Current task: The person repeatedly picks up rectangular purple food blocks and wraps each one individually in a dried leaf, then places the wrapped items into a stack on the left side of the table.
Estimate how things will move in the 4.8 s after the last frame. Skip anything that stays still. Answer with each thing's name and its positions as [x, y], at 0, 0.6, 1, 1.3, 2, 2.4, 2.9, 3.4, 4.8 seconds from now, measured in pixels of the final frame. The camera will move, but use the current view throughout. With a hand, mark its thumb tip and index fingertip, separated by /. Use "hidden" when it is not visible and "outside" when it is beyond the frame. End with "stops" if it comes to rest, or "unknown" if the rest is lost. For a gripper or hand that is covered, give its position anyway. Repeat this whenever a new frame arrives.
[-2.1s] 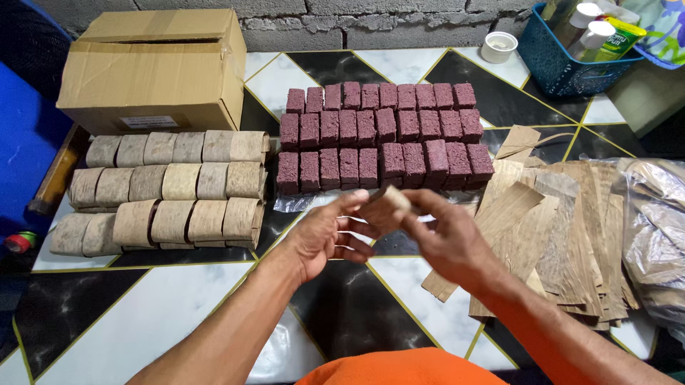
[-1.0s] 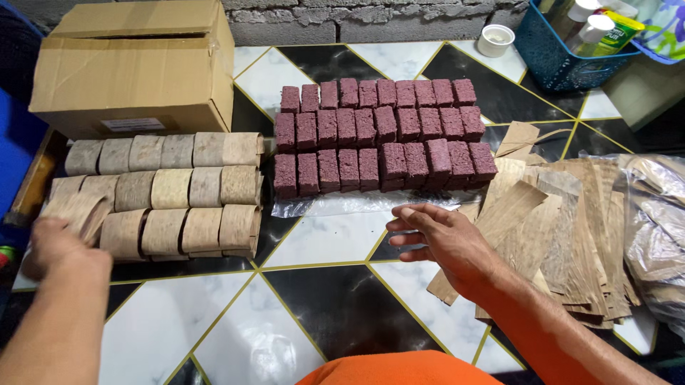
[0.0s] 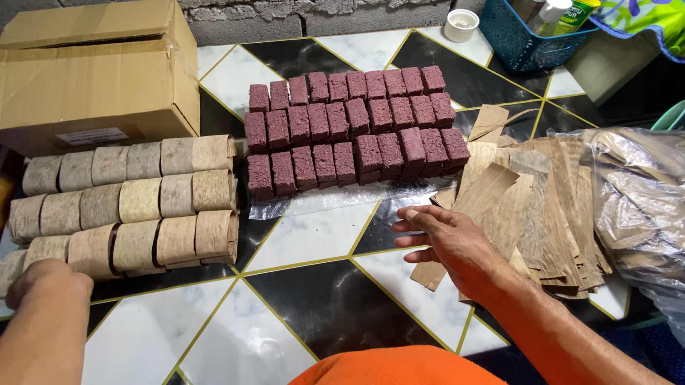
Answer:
pale dried leaf strip: [508, 216] [508, 216] [508, 216] [516, 218] [506, 149] [445, 184] [463, 192] [457, 194] [433, 196]
purple food block: [368, 152] [368, 152] [368, 152] [368, 152] [368, 152] [368, 152] [368, 152] [367, 148] [399, 162]
left hand: [41, 260]/[25, 269] [88, 192]/[55, 184] [283, 161]/[281, 158] [325, 178]/[325, 175] [372, 170]/[371, 185] [412, 195]/[407, 191] [374, 180]/[356, 162] [358, 168]/[347, 147] [406, 180]/[375, 160]
right hand: [415, 210]/[401, 215] [424, 216]/[417, 216] [495, 222]/[525, 215] [513, 225]/[524, 233] [543, 137]/[524, 146] [456, 195]/[454, 188] [466, 200]/[467, 192] [461, 202]/[463, 195] [439, 200]/[441, 193]

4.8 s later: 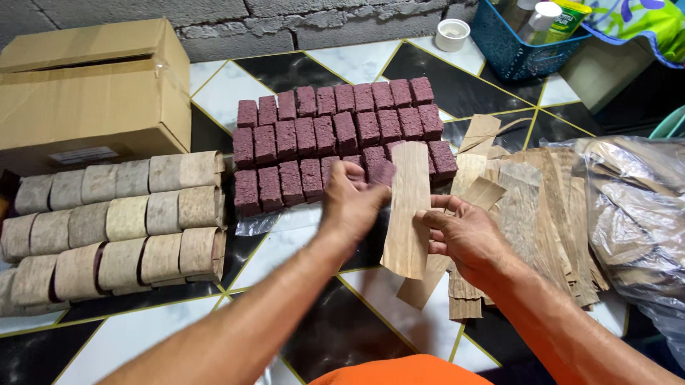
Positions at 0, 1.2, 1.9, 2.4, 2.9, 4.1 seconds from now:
pale dried leaf strip: [408, 210] [398, 214] [358, 209] [352, 201] [361, 198] [345, 196]
purple food block: [380, 174] [397, 202] [354, 196] [352, 189] [359, 185] [343, 190]
left hand: [389, 191]/[358, 172] [377, 192]/[355, 195] [342, 185]/[346, 183] [346, 187]/[352, 188] [352, 183]/[365, 181] [344, 203]/[348, 191]
right hand: [422, 211]/[425, 203] [410, 195]/[401, 196] [405, 217]/[381, 196] [381, 214]/[382, 211] [386, 204]/[392, 203] [487, 135]/[479, 134]

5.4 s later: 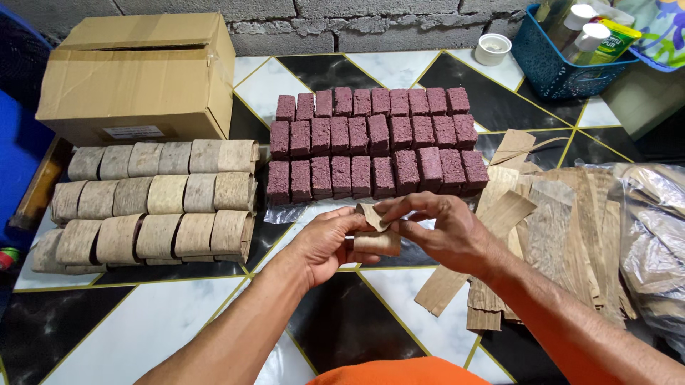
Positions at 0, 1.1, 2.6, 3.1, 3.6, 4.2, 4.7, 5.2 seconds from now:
pale dried leaf strip: [376, 231] [373, 232] [46, 238] [45, 238] [51, 236] [49, 243] stops
purple food block: [376, 231] [373, 232] [46, 238] [45, 238] [51, 236] [49, 243] stops
greyish dried leaf strip: [548, 227] [548, 227] [548, 227] [548, 227] [548, 227] [548, 227] [545, 219] [557, 208]
left hand: [370, 220]/[379, 216] [370, 231]/[363, 223] [73, 222]/[71, 226] [71, 230]/[69, 237] [59, 240]/[55, 251] [164, 183]/[155, 177] [313, 199]/[311, 195] [316, 197]/[315, 196]
right hand: [393, 224]/[384, 220] [389, 219]/[384, 214] [386, 227]/[381, 227] [386, 229]/[382, 228] [387, 231]/[381, 231] [452, 234]/[448, 230] [530, 235]/[577, 232] [571, 207]/[585, 203]

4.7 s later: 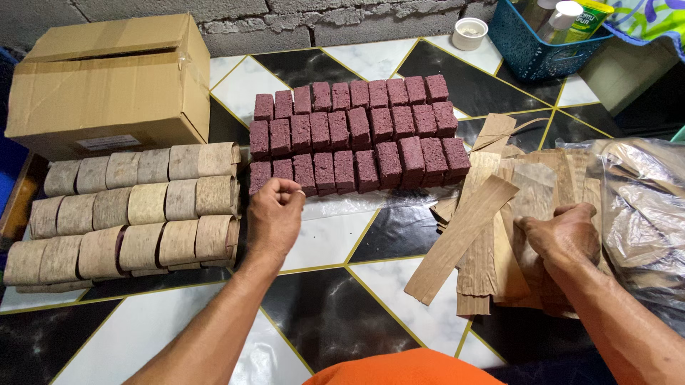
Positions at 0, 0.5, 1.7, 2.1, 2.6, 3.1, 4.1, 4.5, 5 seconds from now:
greyish dried leaf strip: [533, 203] [543, 192] [472, 180] [512, 206] stops
long brown dried leaf strip: [559, 182] [559, 182] [559, 182] [551, 194] [554, 206] [554, 140] [444, 230] [442, 226] [436, 221]
left hand: [301, 198]/[299, 194] [303, 196]/[303, 194] [369, 186]/[368, 202] [358, 195]/[356, 207] [339, 191]/[339, 199] [349, 192]/[348, 200] [387, 179]/[372, 145] [391, 184]/[375, 144] [389, 166]/[374, 137]
right hand: [519, 220]/[565, 215] [557, 190]/[571, 185] [492, 179]/[494, 176] [546, 214]/[562, 207] [559, 202]/[564, 209] [576, 121]/[568, 127] [458, 205]/[449, 213] [456, 201]/[445, 209] [453, 198]/[445, 205]

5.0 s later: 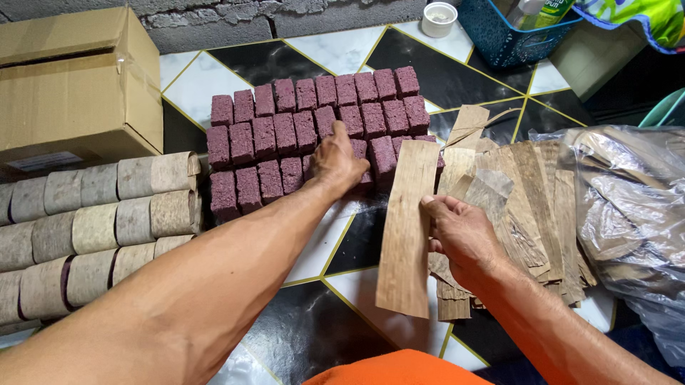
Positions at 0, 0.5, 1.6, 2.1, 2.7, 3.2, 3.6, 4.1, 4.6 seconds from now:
long brown dried leaf strip: [408, 229] [390, 225] [382, 229] [379, 230] [376, 232] [376, 233] [365, 232] [358, 233] [324, 213]
purple food block: [359, 153] [380, 183] [382, 214] [381, 215] [379, 219] [379, 221] [369, 217] [359, 213] [324, 196]
left hand: [361, 165]/[343, 136] [390, 194]/[359, 171] [370, 241]/[357, 233] [349, 219]/[342, 222] [247, 217]/[252, 220] [234, 224]/[241, 221] [303, 196]/[294, 203] [343, 197]/[343, 197] [306, 180]/[314, 178]
right hand: [426, 198]/[419, 206] [410, 196]/[404, 199] [396, 187]/[390, 191] [397, 190]/[390, 194] [394, 193]/[385, 198] [393, 194]/[385, 198] [383, 187]/[368, 192] [384, 182]/[362, 193] [365, 239]/[352, 219]

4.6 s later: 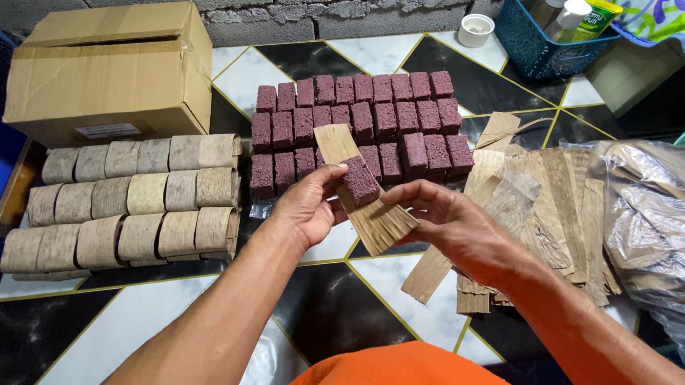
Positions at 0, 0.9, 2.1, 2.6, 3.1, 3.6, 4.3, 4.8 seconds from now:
long brown dried leaf strip: [362, 192] [385, 192] [369, 211] [387, 201] [368, 203] [289, 169] [217, 147] [218, 146]
purple food block: [360, 181] [383, 196] [369, 211] [387, 201] [368, 203] [289, 169] [217, 147] [218, 146]
left hand: [342, 166]/[349, 166] [381, 210]/[375, 195] [351, 199]/[360, 204] [356, 201]/[362, 214] [358, 209]/[354, 206] [278, 175]/[275, 179] [215, 147]/[205, 152] [214, 150]/[176, 157]
right hand: [397, 222]/[384, 204] [405, 190]/[418, 177] [380, 247]/[374, 207] [400, 199]/[398, 189] [386, 194]/[382, 192] [382, 195]/[375, 197] [392, 201]/[386, 200] [395, 200]/[388, 199]

